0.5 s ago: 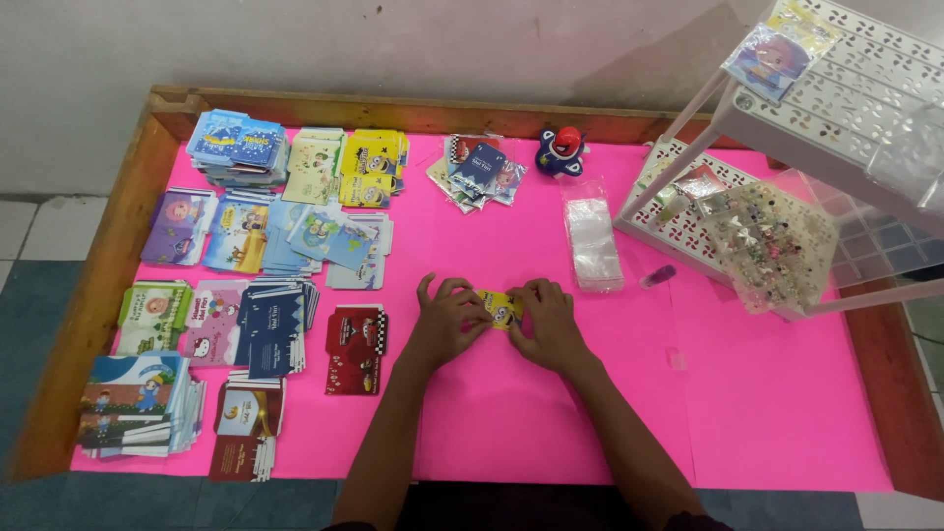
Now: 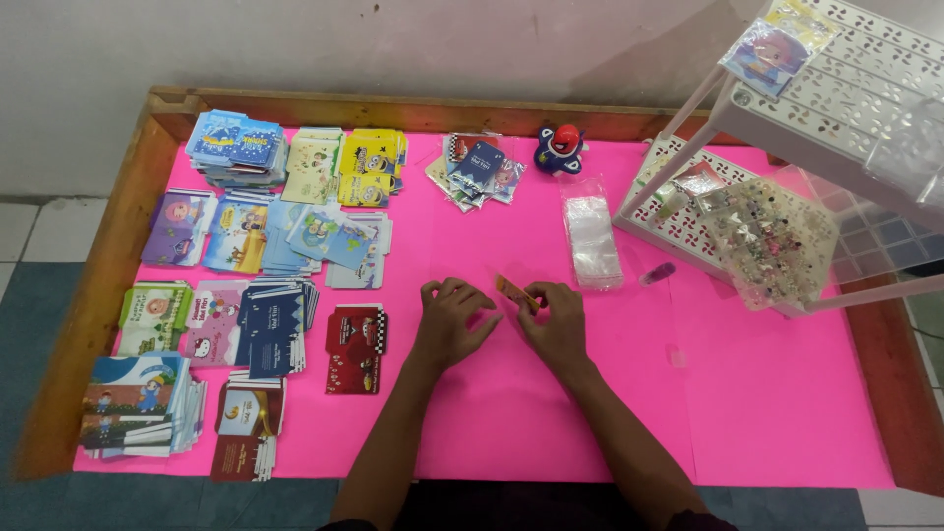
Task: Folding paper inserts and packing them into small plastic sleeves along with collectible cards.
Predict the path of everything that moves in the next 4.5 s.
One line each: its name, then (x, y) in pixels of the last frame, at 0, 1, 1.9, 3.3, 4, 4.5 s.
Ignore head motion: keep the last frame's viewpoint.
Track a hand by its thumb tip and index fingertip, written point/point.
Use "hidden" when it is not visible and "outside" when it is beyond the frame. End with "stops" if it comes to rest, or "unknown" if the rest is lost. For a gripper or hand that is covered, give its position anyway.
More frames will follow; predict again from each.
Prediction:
yellow cartoon paper card: (515, 292) (500, 310) (498, 302) (523, 338) (523, 305) (506, 333)
clear plastic sleeve: hidden hidden (593, 239) (515, 313) (519, 313) (494, 292)
left hand: (499, 316)/(493, 309) (499, 311)/(496, 326) (501, 308)/(497, 316) (523, 345)/(504, 348) (508, 318)/(511, 308) (489, 302)/(472, 261)
right hand: (524, 303)/(527, 292) (513, 310)/(514, 317) (588, 279)/(592, 269) (532, 311)/(523, 312) (531, 311)/(534, 308) (518, 332)/(516, 330)

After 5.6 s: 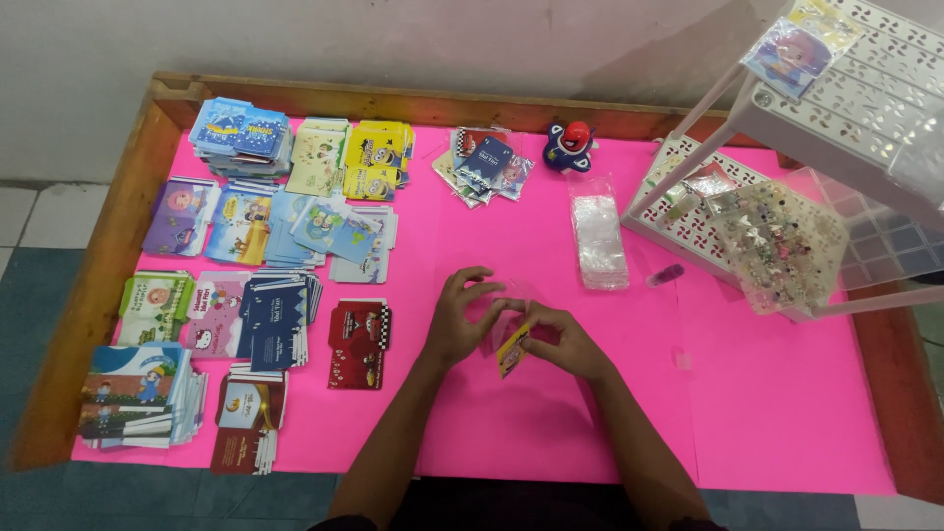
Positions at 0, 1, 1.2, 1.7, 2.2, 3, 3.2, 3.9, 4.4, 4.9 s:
yellow cartoon paper card: (513, 348) (554, 287) (544, 284) (530, 288) (525, 303) (504, 333) (502, 338) (502, 328) (498, 314) (511, 206)
clear plastic sleeve: (509, 310) (501, 321) (503, 330) (500, 335) (500, 343) (500, 337) (501, 335) (503, 322) (499, 308) (516, 198)
left hand: (503, 301)/(503, 288) (501, 303)/(504, 299) (509, 309)/(510, 303) (507, 310)/(508, 311) (511, 317)/(510, 318) (509, 314)/(513, 312) (510, 316)/(516, 311) (504, 308)/(511, 301) (491, 297)/(496, 290) (487, 289)/(497, 288)
right hand: (516, 343)/(518, 344) (563, 288)/(563, 294) (552, 288)/(556, 292) (534, 291)/(536, 299) (539, 294)/(545, 269) (510, 321)/(517, 307) (511, 319)/(516, 310) (519, 312)/(521, 309) (517, 317)/(518, 300) (541, 207)/(537, 206)

